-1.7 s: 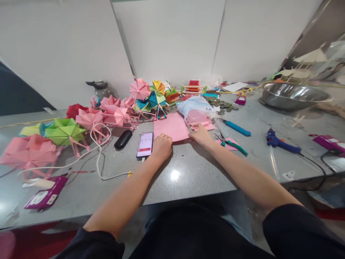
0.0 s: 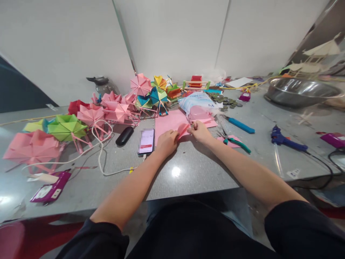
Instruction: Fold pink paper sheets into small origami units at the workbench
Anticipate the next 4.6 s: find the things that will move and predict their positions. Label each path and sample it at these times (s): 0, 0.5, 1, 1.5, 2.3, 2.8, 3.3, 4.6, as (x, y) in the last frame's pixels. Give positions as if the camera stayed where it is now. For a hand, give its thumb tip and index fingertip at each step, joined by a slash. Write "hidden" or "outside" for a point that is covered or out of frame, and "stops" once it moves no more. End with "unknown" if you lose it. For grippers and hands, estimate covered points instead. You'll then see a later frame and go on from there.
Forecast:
pink paper sheet: (172, 124) (172, 126) (172, 126) (176, 130) (228, 158) (272, 127) (234, 177) (186, 154)
left hand: (177, 137)/(179, 138) (174, 139)/(177, 136) (175, 140)/(178, 135) (186, 146)/(184, 150) (177, 177)/(172, 167) (270, 225)/(266, 195) (187, 159)/(184, 148) (197, 199)/(200, 172)
right hand: (187, 130)/(196, 128) (187, 130)/(192, 130) (186, 143)/(187, 139) (189, 134)/(187, 133) (254, 163)/(241, 161) (316, 143)/(283, 134) unknown

